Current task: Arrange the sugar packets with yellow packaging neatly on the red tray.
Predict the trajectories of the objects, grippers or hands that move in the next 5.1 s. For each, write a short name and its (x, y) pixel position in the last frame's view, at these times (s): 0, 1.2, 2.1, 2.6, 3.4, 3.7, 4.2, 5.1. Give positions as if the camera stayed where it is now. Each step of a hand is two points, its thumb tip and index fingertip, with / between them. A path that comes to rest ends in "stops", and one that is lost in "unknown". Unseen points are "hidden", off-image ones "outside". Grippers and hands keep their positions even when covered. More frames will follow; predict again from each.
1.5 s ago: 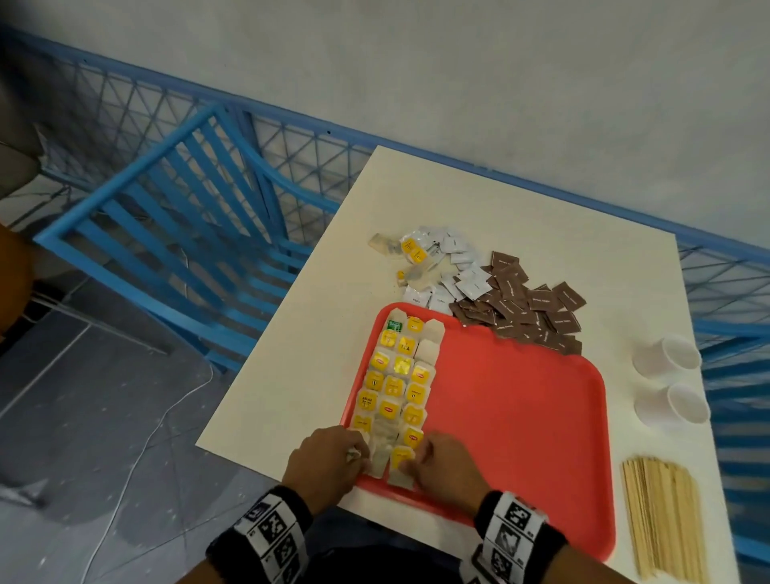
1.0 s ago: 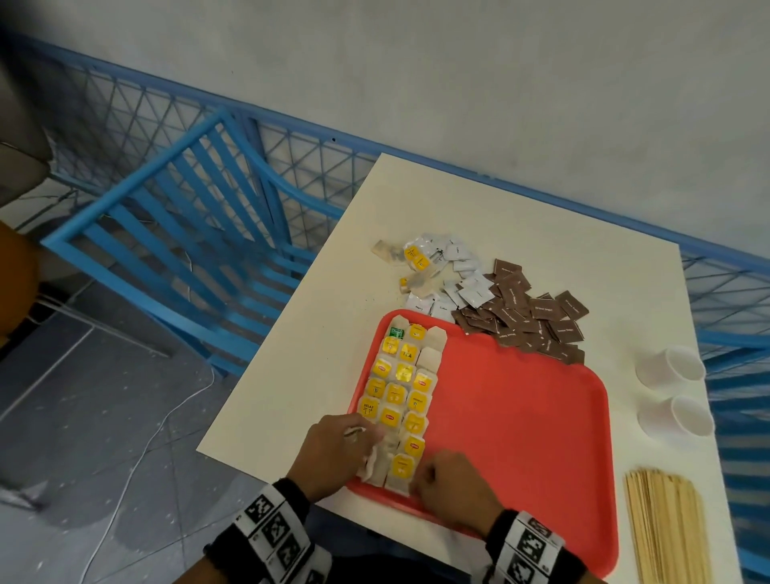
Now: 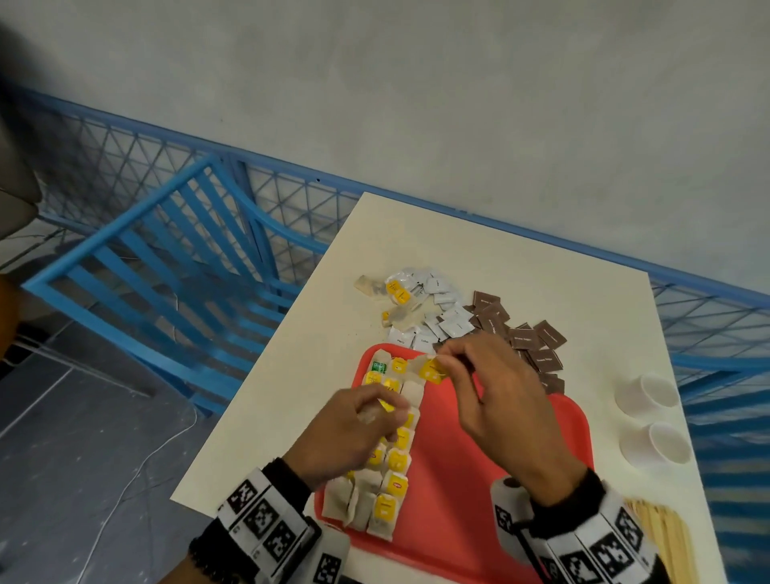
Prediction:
bunch of tea bags: (374, 412) (318, 423) (306, 410) (350, 423) (375, 384) (350, 373) (325, 427) (333, 435)
yellow-tagged tea bag: (428, 370) (394, 351) (378, 357) stops
yellow-tagged tea bag: hidden hidden hidden hidden (425, 379) (399, 361) (408, 364) (397, 363)
left hand: (408, 411)/(410, 407) (349, 413)/(350, 417) (327, 381)/(344, 401) (347, 371)/(371, 388) (423, 391)/(416, 370) (386, 366)/(381, 375) (351, 412)/(354, 425) (345, 381)/(360, 394)
right hand: (447, 356)/(442, 362) (394, 359)/(405, 372) (396, 349)/(391, 358) (341, 430)/(367, 426) (426, 373)/(421, 375) (401, 382)/(402, 385) (409, 375)/(414, 382) (433, 387)/(436, 401)

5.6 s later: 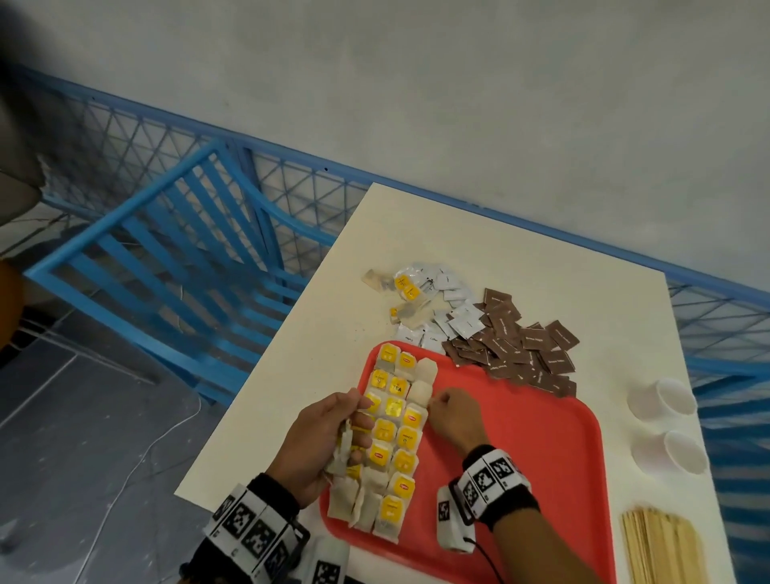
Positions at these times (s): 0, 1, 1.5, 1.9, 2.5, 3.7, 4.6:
bunch of tea bags: (343, 447) (356, 445) (364, 444) (363, 464) (373, 432) (339, 433) (379, 430)
yellow-tagged tea bag: hidden (443, 400) (400, 394) (414, 395) (408, 417) (426, 368) (426, 368)
left hand: (356, 390)/(373, 406) (402, 376)/(402, 398) (387, 375)/(396, 390) (398, 406)/(397, 408) (410, 432)/(404, 436) (369, 419)/(370, 432) (380, 387)/(399, 390)
right hand: (437, 405)/(436, 418) (444, 398)/(445, 411) (439, 383)/(432, 392) (426, 397)/(430, 403) (416, 413)/(417, 419) (437, 385)/(435, 388) (412, 428)/(419, 441)

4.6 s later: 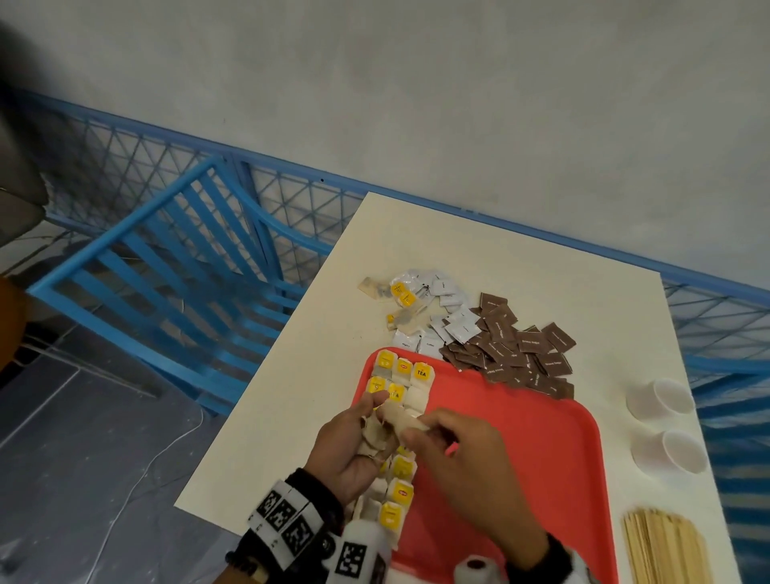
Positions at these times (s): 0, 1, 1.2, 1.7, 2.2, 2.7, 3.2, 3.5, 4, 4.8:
bunch of tea bags: (374, 436) (362, 399) (367, 397) (352, 396) (325, 426) (305, 436) (329, 435) (365, 435) (357, 415) (359, 404)
yellow-tagged tea bag: (401, 419) (412, 395) (414, 401) (399, 401) (396, 396) (378, 378) stops
left hand: (374, 393)/(392, 395) (407, 374)/(406, 385) (411, 389)/(410, 393) (393, 389)/(392, 396) (357, 415)/(358, 420) (332, 416)/(339, 427) (326, 379)/(364, 403) (364, 393)/(380, 411) (387, 392)/(397, 412) (404, 407)/(398, 411)
right hand: (404, 432)/(412, 445) (417, 395)/(410, 401) (412, 402)/(405, 407) (407, 414)/(402, 406) (396, 404)/(410, 421) (380, 385)/(392, 385) (365, 390)/(372, 393) (351, 469)/(379, 450) (424, 424)/(428, 442) (418, 439)/(419, 426)

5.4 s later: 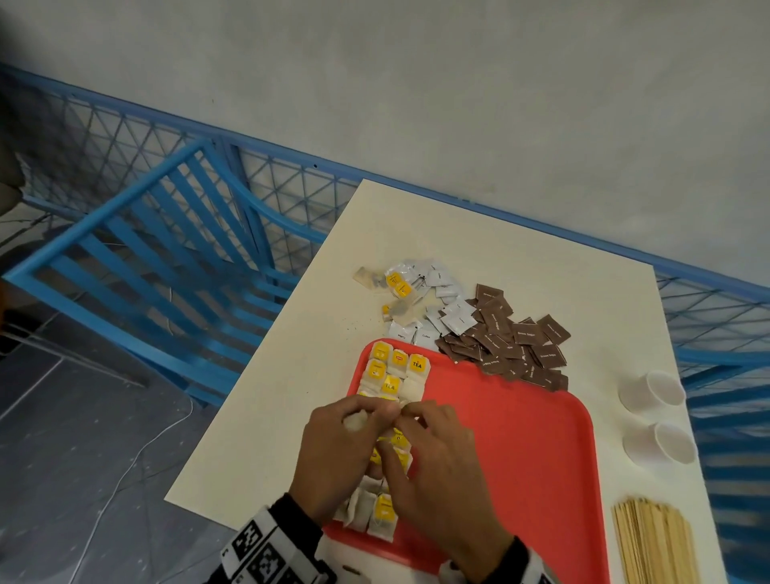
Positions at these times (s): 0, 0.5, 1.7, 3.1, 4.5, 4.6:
bunch of tea bags: (355, 420) (341, 418) (308, 419) (360, 447) (359, 433) (350, 429)
yellow-tagged tea bag: (401, 409) (385, 414) (398, 380) stops
yellow-tagged tea bag: hidden hidden hidden hidden (404, 428) (414, 410)
left hand: (398, 402)/(399, 411) (383, 419)/(383, 416) (333, 393)/(345, 410) (351, 362)/(397, 400) (400, 435)/(394, 447) (390, 422)/(391, 428)
right hand: (382, 451)/(382, 430) (381, 438)/(375, 440) (393, 385)/(410, 370) (375, 467)/(378, 450) (409, 441)/(412, 444) (418, 419)/(419, 423)

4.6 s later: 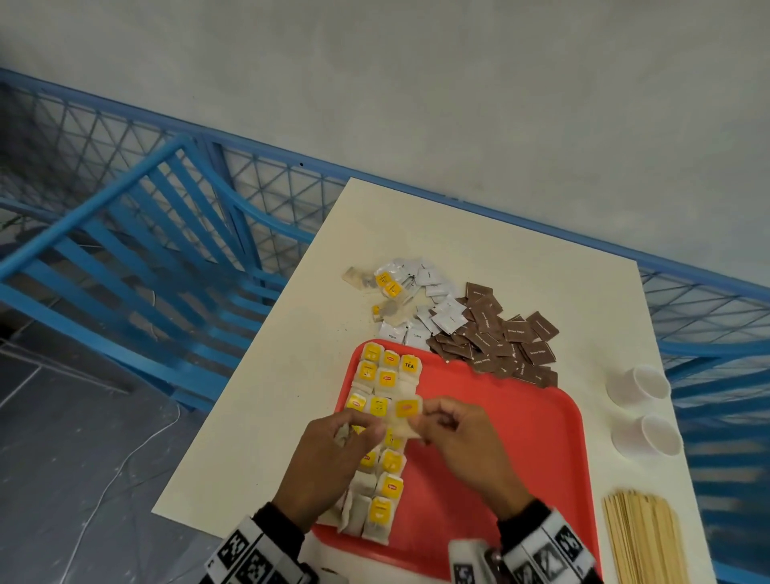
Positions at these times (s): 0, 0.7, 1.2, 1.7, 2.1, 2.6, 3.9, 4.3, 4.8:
yellow-tagged tea bag: (407, 412) (406, 386) stops
plain beige tea bag: hidden hidden (361, 428) (391, 417) (390, 410) (391, 437) (357, 401) stops
left hand: (384, 426)/(384, 432) (324, 402)/(351, 427) (327, 378)/(392, 403) (383, 404)/(386, 414) (378, 408)/(380, 414) (398, 438)/(398, 408) (324, 454)/(328, 461) (317, 430)/(318, 443) (325, 338)/(318, 350)
right hand: (411, 421)/(412, 425) (405, 390)/(423, 393) (350, 449)/(352, 425) (403, 417)/(404, 413) (408, 406)/(394, 422) (394, 429)/(387, 429) (355, 402)/(370, 402) (387, 369)/(390, 381) (385, 310)/(393, 310)

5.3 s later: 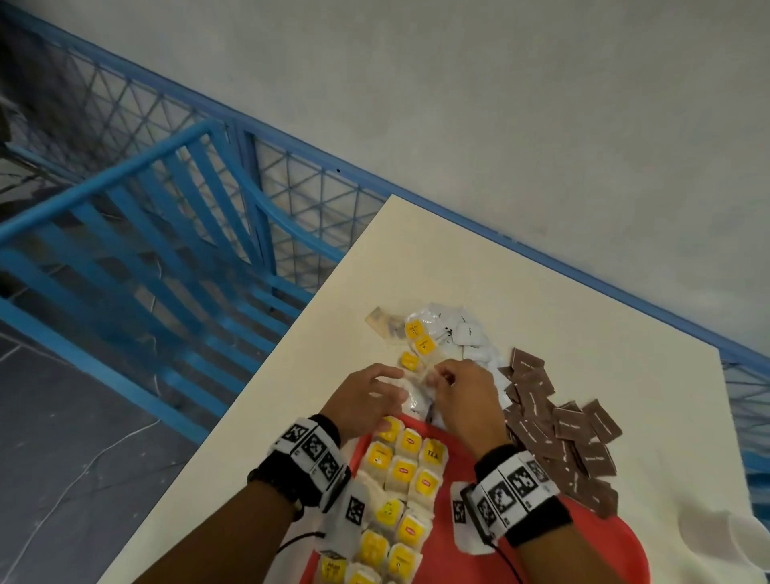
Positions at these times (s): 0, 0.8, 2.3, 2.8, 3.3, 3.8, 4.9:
plain beige tea bag: (431, 367) (358, 392) hidden hidden hidden hidden hidden
yellow-tagged tea bag: (420, 337) (424, 341) (326, 413) (331, 416) hidden hidden hidden
yellow-tagged tea bag: (385, 324) (385, 324) (377, 337) (313, 387) (301, 419) (372, 513) outside
yellow-tagged tea bag: hidden hidden hidden hidden (423, 355) (430, 529) outside
left hand: (399, 398)/(400, 384) (362, 382)/(365, 376) (340, 389)/(345, 397) (349, 384)/(351, 387) (335, 403)/(326, 443) (433, 526)/(400, 534) outside
right hand: (433, 373)/(428, 381) (431, 343)/(439, 359) (378, 337)/(384, 346) (386, 362)/(380, 353) (434, 346)/(432, 361) (451, 526)/(431, 512) outside

